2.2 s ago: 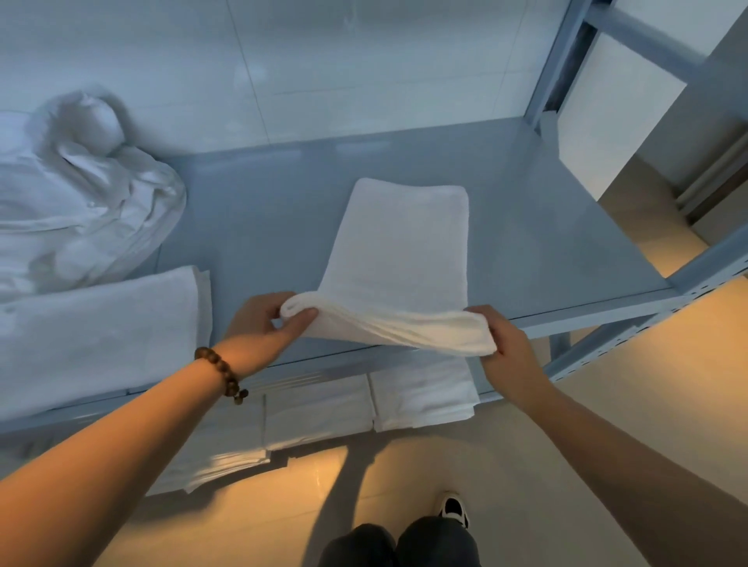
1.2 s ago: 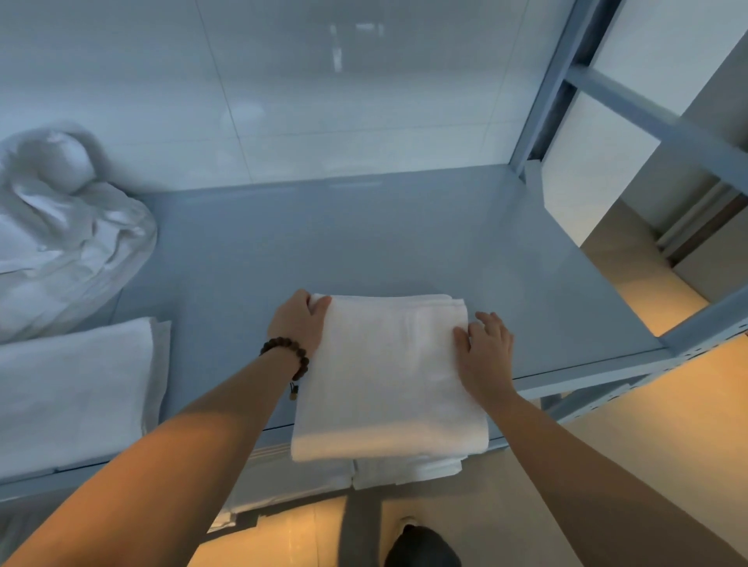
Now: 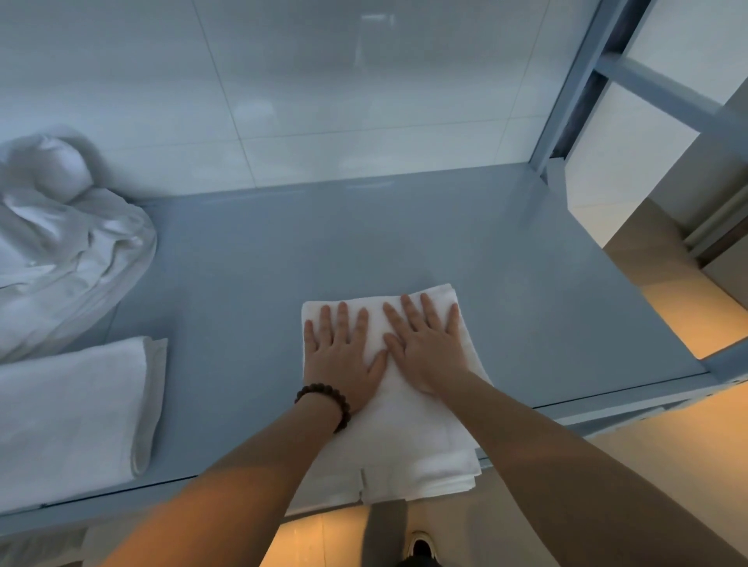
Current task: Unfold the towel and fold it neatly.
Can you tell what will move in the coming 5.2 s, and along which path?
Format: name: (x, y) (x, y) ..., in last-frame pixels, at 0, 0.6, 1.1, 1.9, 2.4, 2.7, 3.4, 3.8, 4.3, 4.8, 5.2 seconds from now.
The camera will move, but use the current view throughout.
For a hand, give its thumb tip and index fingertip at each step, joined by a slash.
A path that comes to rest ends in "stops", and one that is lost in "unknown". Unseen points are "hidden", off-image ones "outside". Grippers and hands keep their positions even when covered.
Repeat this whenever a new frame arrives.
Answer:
white towel: (392, 380) (375, 331) (370, 335) (373, 358) (371, 355) (364, 357) (368, 352) (335, 350) (330, 359) (324, 368) (324, 368)
left hand: (380, 348)/(359, 309) (367, 348)/(355, 316) (363, 375)/(348, 335) (349, 318)/(335, 288) (349, 341)/(337, 303) (357, 371)/(335, 331) (345, 338)/(343, 301) (316, 369)/(299, 327) (312, 377)/(285, 340) (189, 407)/(174, 393) (68, 478)/(50, 454)
right hand: (389, 332)/(390, 299) (382, 330)/(384, 300) (387, 360)/(395, 321) (359, 316)/(358, 287) (378, 332)/(386, 296) (367, 361)/(368, 320) (359, 353)/(387, 317) (339, 347)/(344, 306) (339, 357)/(346, 315) (304, 361)/(318, 341) (211, 393)/(233, 359)

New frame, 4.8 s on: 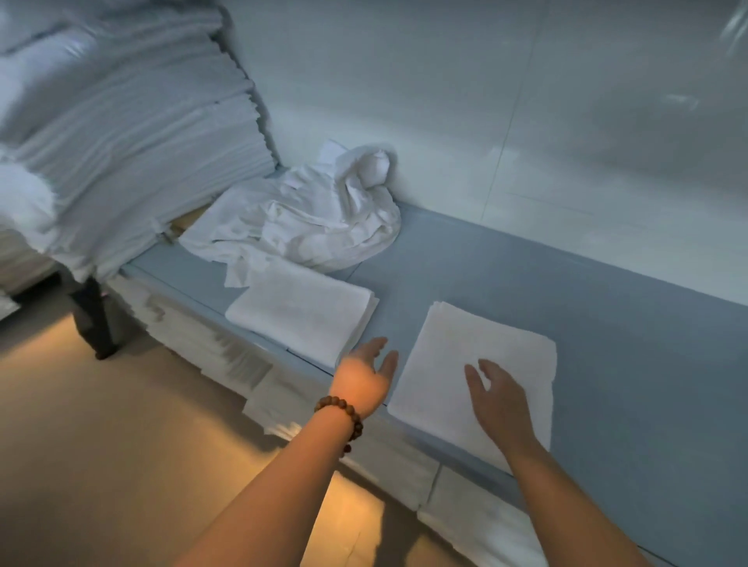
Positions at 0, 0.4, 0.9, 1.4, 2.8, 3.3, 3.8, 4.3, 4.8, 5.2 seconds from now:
white folded towel: (304, 310) (304, 310) (304, 310) (297, 308) (327, 340) (340, 321) (437, 305) (485, 369) (480, 377) (479, 378)
left hand: (394, 350)/(384, 337) (335, 346)/(326, 329) (279, 291)/(281, 279) (278, 283)/(283, 269) (289, 312)/(301, 294) (300, 282)/(316, 269) (383, 269)/(398, 250) (433, 334)/(445, 314) (428, 344)/(436, 322) (469, 352)/(472, 321)
right hand: (468, 368)/(480, 362) (413, 350)/(427, 338) (324, 308)/(343, 304) (304, 293)/(325, 284) (353, 345)/(371, 329) (378, 332)/(385, 313) (499, 316)/(499, 291) (557, 381)/(549, 354) (539, 387)/(539, 369) (480, 358)/(494, 332)

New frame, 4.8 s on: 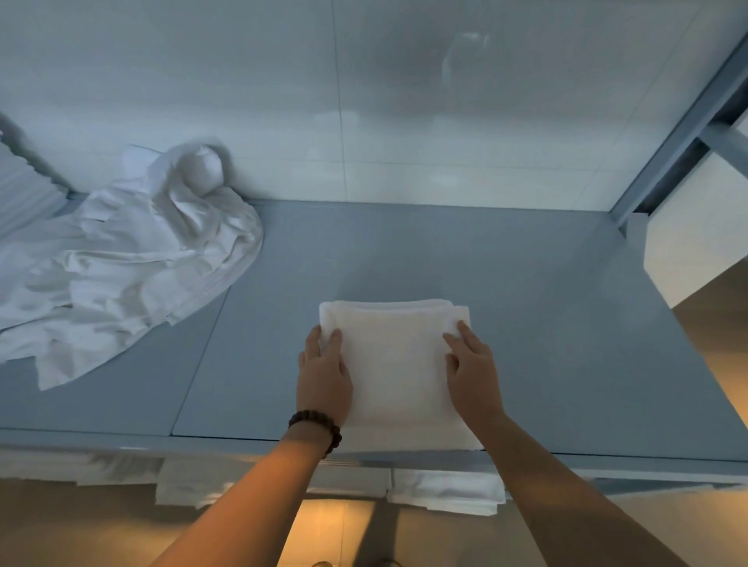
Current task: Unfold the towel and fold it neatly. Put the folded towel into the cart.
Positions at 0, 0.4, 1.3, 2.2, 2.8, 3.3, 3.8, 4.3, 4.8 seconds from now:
white towel: (403, 433) (403, 433) (394, 446) (400, 455) (398, 454) (332, 446) outside outside outside
white folded towel: (397, 365) (397, 365) (394, 378) (400, 385) (396, 381) (319, 365) (87, 493) outside outside
left hand: (334, 357)/(336, 328) (379, 346)/(372, 312) (363, 365)/(353, 329) (362, 370)/(364, 341) (354, 360)/(358, 335) (267, 356)/(265, 328) outside outside unknown
right hand: (452, 354)/(446, 335) (391, 348)/(395, 315) (429, 362)/(437, 328) (433, 372)/(443, 335) (436, 368)/(443, 333) (360, 342)/(360, 302) (126, 429)/(102, 387) outside outside

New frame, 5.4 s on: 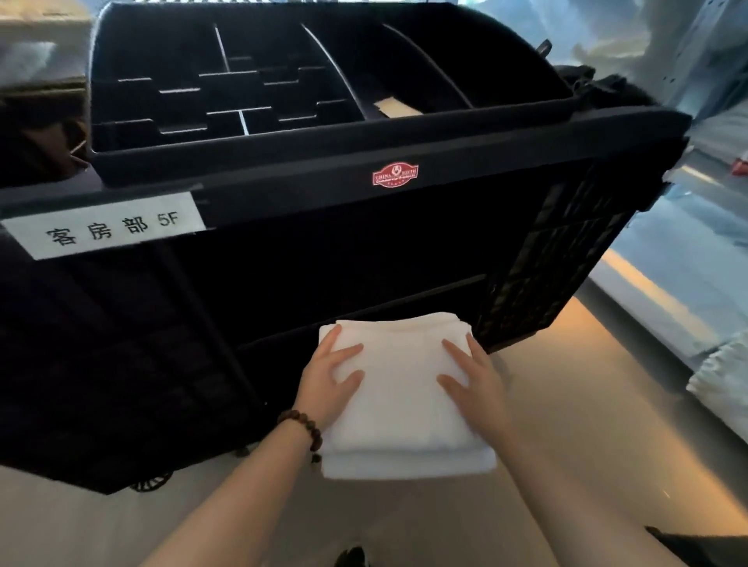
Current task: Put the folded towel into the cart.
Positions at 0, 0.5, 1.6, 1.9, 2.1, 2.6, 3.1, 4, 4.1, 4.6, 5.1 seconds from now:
white towel: (407, 464) (390, 358) (387, 323) (385, 324) (382, 323) (379, 319) (375, 305) (365, 296) (366, 299) (364, 273) (360, 287)
white folded towel: (400, 388) (377, 309) (367, 286) (368, 286) (366, 285) (364, 282) (359, 269) (358, 267) (359, 268) (360, 243) (354, 260)
left hand: (361, 369)/(364, 344) (346, 298)/(344, 281) (382, 321)/(366, 277) (376, 318)/(358, 283) (372, 351)/(359, 299) (356, 334)/(355, 287) (348, 302)/(344, 272) (386, 313)/(391, 302) (390, 330)/(390, 310) (368, 304)/(354, 282) (391, 323)/(388, 298)
right hand: (441, 373)/(444, 339) (405, 297)/(405, 273) (373, 282)/(368, 257) (393, 328)/(376, 283) (392, 317)/(375, 280) (400, 320)/(371, 290) (386, 297)/(370, 263) (386, 288)/(375, 261) (387, 288)/(375, 260) (388, 258)/(378, 231) (375, 269)/(367, 241)

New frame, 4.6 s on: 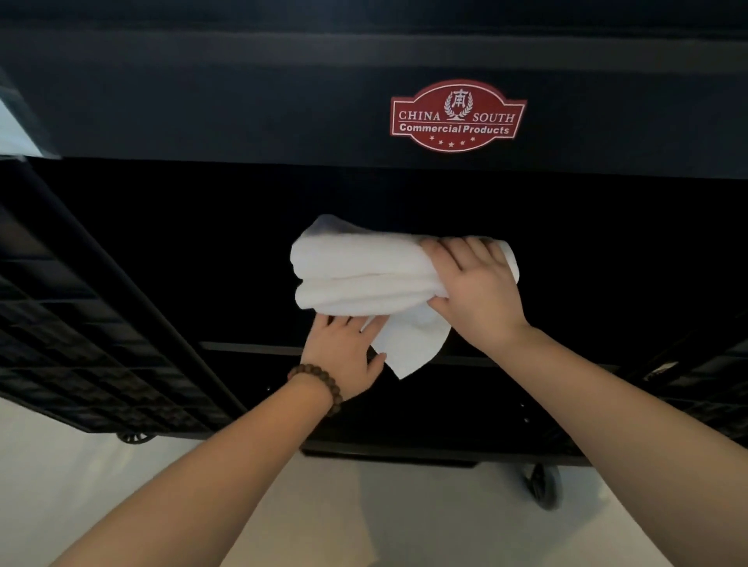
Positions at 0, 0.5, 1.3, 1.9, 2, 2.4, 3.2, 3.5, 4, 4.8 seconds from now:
white towel: (392, 304) (379, 326) (406, 312) (411, 292) (411, 288) (399, 286) (381, 302) (399, 315) (416, 346) (405, 345)
white folded towel: (395, 254) (384, 277) (406, 250) (408, 221) (408, 215) (400, 212) (392, 231) (408, 257) (418, 307) (409, 301)
left hand: (384, 353)/(380, 310) (411, 398)/(420, 356) (382, 279)/(375, 248) (389, 256)/(371, 231) (387, 250)/(371, 222) (379, 247)/(368, 213) (370, 264)/(366, 224) (380, 281)/(387, 245) (387, 335)/(386, 293) (398, 304)/(398, 276)
right hand: (437, 294)/(433, 243) (415, 301)/(413, 254) (411, 351)/(399, 339) (350, 358)/(356, 316) (342, 352)/(351, 312) (329, 351)/(345, 312) (386, 352)/(404, 316) (441, 297)/(446, 243) (460, 343)/(464, 317) (410, 317)/(413, 277)

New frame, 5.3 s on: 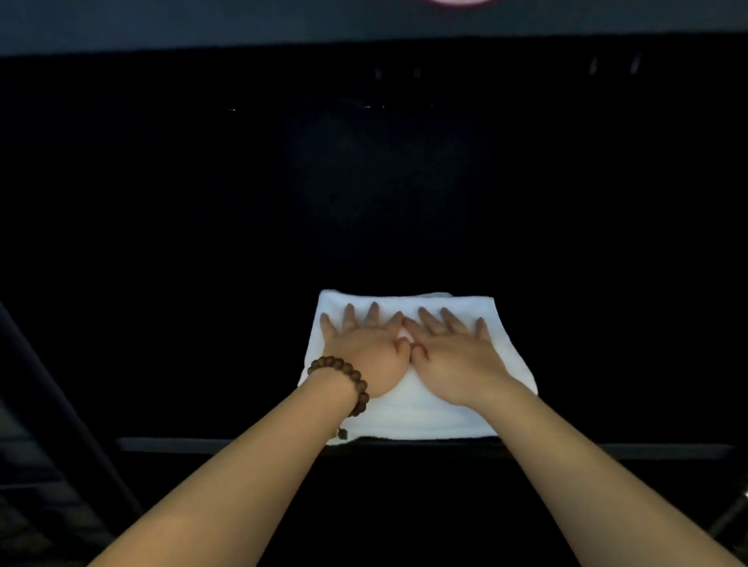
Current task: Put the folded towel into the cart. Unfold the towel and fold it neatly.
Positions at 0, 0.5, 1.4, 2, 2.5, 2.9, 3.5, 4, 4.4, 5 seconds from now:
white towel: (415, 423) (420, 391) (403, 363) (408, 300) (471, 162) (471, 162) (471, 162) hidden hidden hidden
white folded towel: (411, 353) (412, 313) (398, 297) (404, 234) (478, 63) (478, 63) (478, 63) hidden hidden hidden
left hand: (402, 335)/(400, 311) (396, 344)/(371, 307) (393, 339)/(370, 308) (380, 342)/(350, 319) (584, 328)/(511, 288) outside unknown
right hand: (413, 341)/(402, 310) (442, 338)/(446, 307) (405, 339)/(419, 309) (445, 335)/(458, 318) outside/(730, 243) outside unknown

